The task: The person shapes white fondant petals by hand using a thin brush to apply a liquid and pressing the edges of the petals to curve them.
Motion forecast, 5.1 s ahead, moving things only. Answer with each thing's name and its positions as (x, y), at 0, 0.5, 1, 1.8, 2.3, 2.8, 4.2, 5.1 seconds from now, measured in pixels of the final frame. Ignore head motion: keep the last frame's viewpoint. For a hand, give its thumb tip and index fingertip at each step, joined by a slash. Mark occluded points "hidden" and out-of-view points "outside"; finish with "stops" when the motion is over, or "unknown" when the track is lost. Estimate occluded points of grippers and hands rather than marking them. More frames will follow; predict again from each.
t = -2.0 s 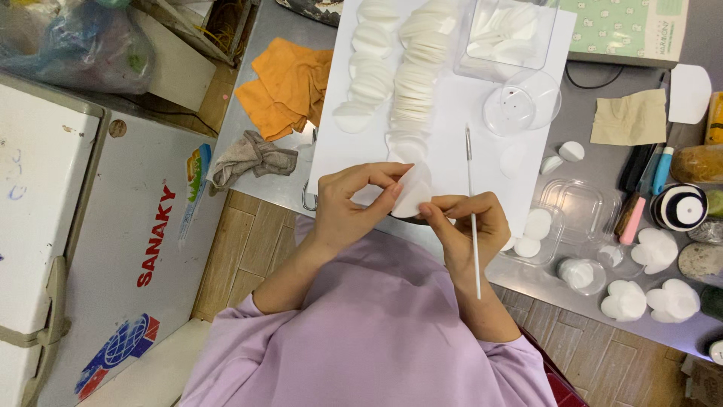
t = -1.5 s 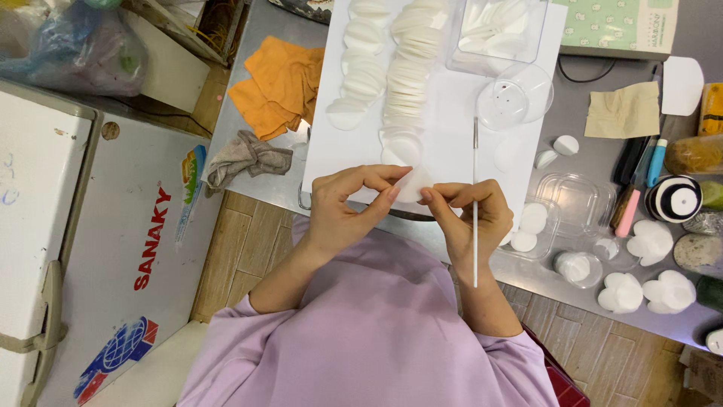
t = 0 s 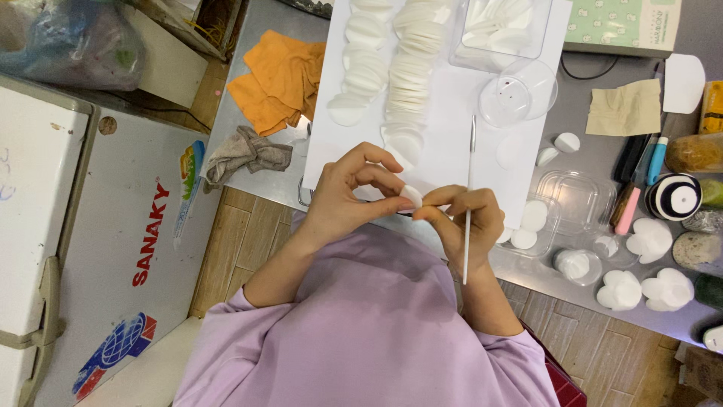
thin white brush: (469, 201) (453, 203) (488, 199) (499, 197) (529, 202) (516, 197) (468, 206) (452, 185)
white folded petal: (411, 197) (411, 206) (435, 204) (457, 186) (453, 177) stops
white folded petal: (346, 109) (346, 109) (346, 109) (346, 109) (350, 103) (389, 157) (416, 193) (393, 181)
left hand: (406, 203)/(396, 170) (413, 219)/(406, 191) (420, 207)/(425, 201) (346, 125)/(335, 104) (345, 119)/(334, 109) (393, 166)/(379, 147) (405, 184)/(403, 159) (388, 182)/(388, 156)
right hand: (417, 205)/(453, 210) (414, 205)/(426, 200) (453, 197)/(461, 196) (469, 184)/(479, 177) (513, 199)/(507, 180) (496, 196)/(491, 179) (439, 198)/(432, 185) (411, 184)/(415, 175)

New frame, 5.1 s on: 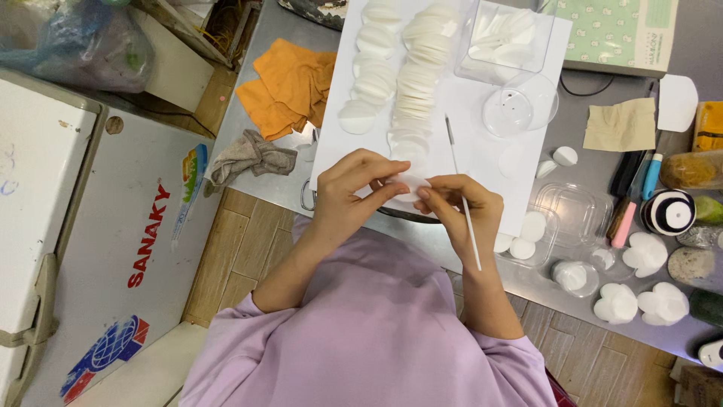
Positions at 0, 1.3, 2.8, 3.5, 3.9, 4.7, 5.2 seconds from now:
thin white brush: (463, 194) (485, 209) (475, 206) (477, 206) (477, 206) (466, 206) (478, 203)
white folded petal: (409, 187) (422, 200) (428, 194) (423, 195) (428, 192) (427, 187) (434, 189)
left hand: (402, 188)/(404, 163) (398, 180)/(414, 176) (416, 178)/(416, 173) (418, 183)/(401, 185) (426, 195)/(419, 167) (426, 185)/(433, 157) (422, 181)/(437, 157)
right hand: (423, 191)/(427, 183) (444, 203)/(450, 200) (442, 204)/(443, 187) (444, 202)/(441, 193) (444, 196)/(444, 189) (440, 200)/(438, 182) (442, 196)/(450, 178)

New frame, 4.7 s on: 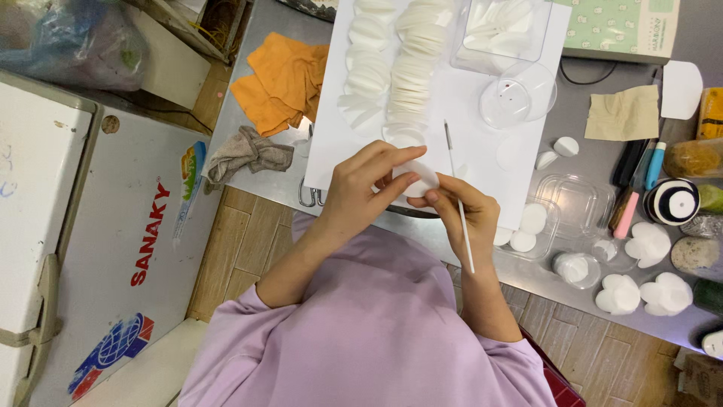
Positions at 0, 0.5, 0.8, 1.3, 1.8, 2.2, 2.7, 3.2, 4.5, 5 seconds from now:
thin white brush: (459, 198) (471, 194) (474, 195) (455, 204) (477, 201) (475, 199) (486, 205) (486, 212) (488, 232) (625, 131)
white folded petal: (418, 180) (426, 182) (427, 184) (415, 220) (422, 210) (441, 195) (435, 200) (439, 207) (433, 207) (407, 186)
left hand: (417, 178)/(422, 149) (412, 173)/(426, 149) (411, 180)/(434, 151) (410, 210)/(417, 197) (414, 208)/(423, 192) (421, 199)/(426, 193) (427, 215)/(421, 211) (428, 229)/(431, 201) (417, 224)/(430, 201) (388, 201)/(401, 183)
right hand: (432, 193)/(430, 174) (434, 188)/(442, 170) (437, 187)/(444, 171) (437, 215)/(429, 205) (436, 215)/(451, 212) (440, 199)/(446, 190) (447, 200)/(457, 189) (447, 207)/(456, 194) (419, 216)/(436, 217) (612, 122)/(592, 104)

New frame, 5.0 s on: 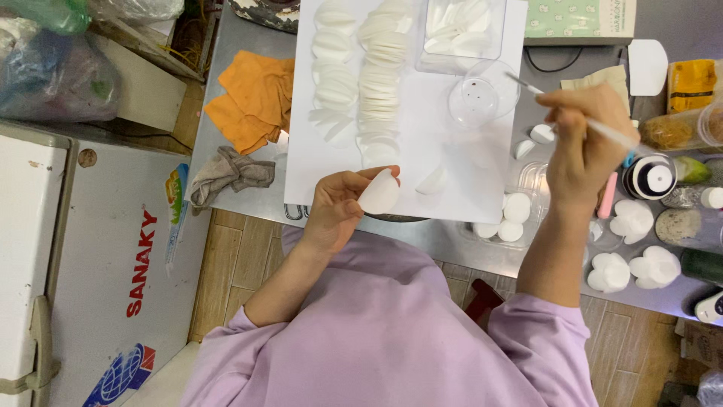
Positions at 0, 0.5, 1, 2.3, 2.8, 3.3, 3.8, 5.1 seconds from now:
thin white brush: (582, 118) (541, 73) (516, 226) (446, 215) (474, 247) (450, 246) (452, 239) (555, 94)
white folded petal: (433, 181) (433, 181) (433, 181) hidden (440, 224) (426, 222) hidden hidden
white folded petal: (380, 192) (382, 191) (405, 205) (365, 180) (409, 214) (416, 220) (417, 212) (393, 203)
left hand: (361, 210)/(374, 190) (357, 199)/(374, 188) (378, 208)/(399, 195) (343, 187)/(359, 172) (392, 223)/(402, 204) (403, 240)/(408, 213) (403, 226)/(412, 211) (382, 198)/(382, 187)
right hand: (567, 111)/(548, 94) (509, 78)/(514, 88) (493, 242)/(463, 215) (425, 225)/(425, 194) (448, 232)/(454, 240) (422, 237)/(427, 236) (420, 230)/(432, 236) (521, 86)/(523, 91)

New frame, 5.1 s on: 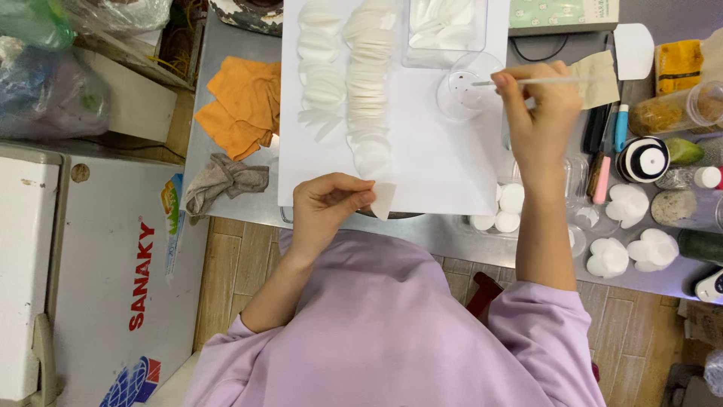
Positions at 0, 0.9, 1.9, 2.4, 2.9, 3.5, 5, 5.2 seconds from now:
thin white brush: (537, 80) (480, 220) (467, 25) (515, 25) (471, 181) (447, 204) (431, 212) (429, 215)
white folded petal: (383, 199) (381, 203) (363, 197) (368, 194) (408, 188) (389, 169) (386, 174) (384, 174)
white folded petal: hidden hidden hidden (469, 18) (422, 157) (416, 168) (391, 168) (388, 170)
left hand: (371, 195)/(371, 184) (369, 191)/(371, 187) (354, 186)/(356, 181) (359, 185)/(364, 174) (395, 194)/(395, 182) (376, 175)/(372, 166) (369, 184)/(364, 175) (378, 189)/(364, 172)
right hand: (503, 74)/(505, 79) (443, 208)/(445, 198) (454, 47)/(465, 30) (479, 30)/(472, 12) (426, 165)/(433, 157) (422, 182)/(419, 174) (386, 187)/(397, 187) (384, 192)/(393, 192)

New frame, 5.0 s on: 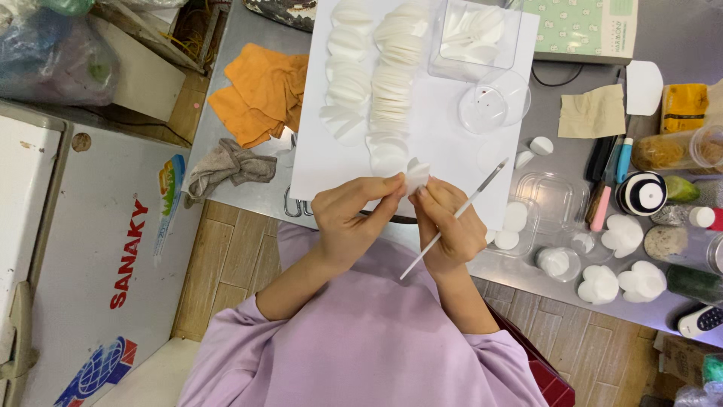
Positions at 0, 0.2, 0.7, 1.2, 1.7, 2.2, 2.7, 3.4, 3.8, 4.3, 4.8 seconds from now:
thin white brush: (454, 219) (452, 222) (467, 208) (464, 212) (563, 153) (579, 130) (506, 229) (507, 211) (571, 204) (573, 204) (573, 198)
white folded petal: (415, 177) (413, 176) (420, 198) (422, 193) (402, 192) (390, 193) (401, 203) (459, 236) (527, 207) (529, 204) (523, 193)
white folded petal: hidden hidden hidden hidden hidden hidden hidden hidden hidden (500, 28) (526, 109)
left hand: (398, 185)/(394, 175) (406, 191)/(396, 173) (403, 195)/(407, 180) (404, 195)/(409, 185) (390, 188)/(392, 179) (381, 181)/(383, 173) (391, 190)/(396, 185) (459, 215)/(462, 207) (492, 51)/(494, 32) (487, 17)/(491, 10) (510, 96)/(515, 92)
right hand: (411, 190)/(424, 191) (408, 195)/(420, 195) (423, 204)/(435, 194) (421, 199)/(434, 194) (582, 138)/(560, 105) (554, 106)/(547, 119) (498, 220)/(499, 216) (461, 236)/(468, 219) (542, 210)/(546, 201) (542, 206)/(547, 199) (543, 195)/(550, 186)

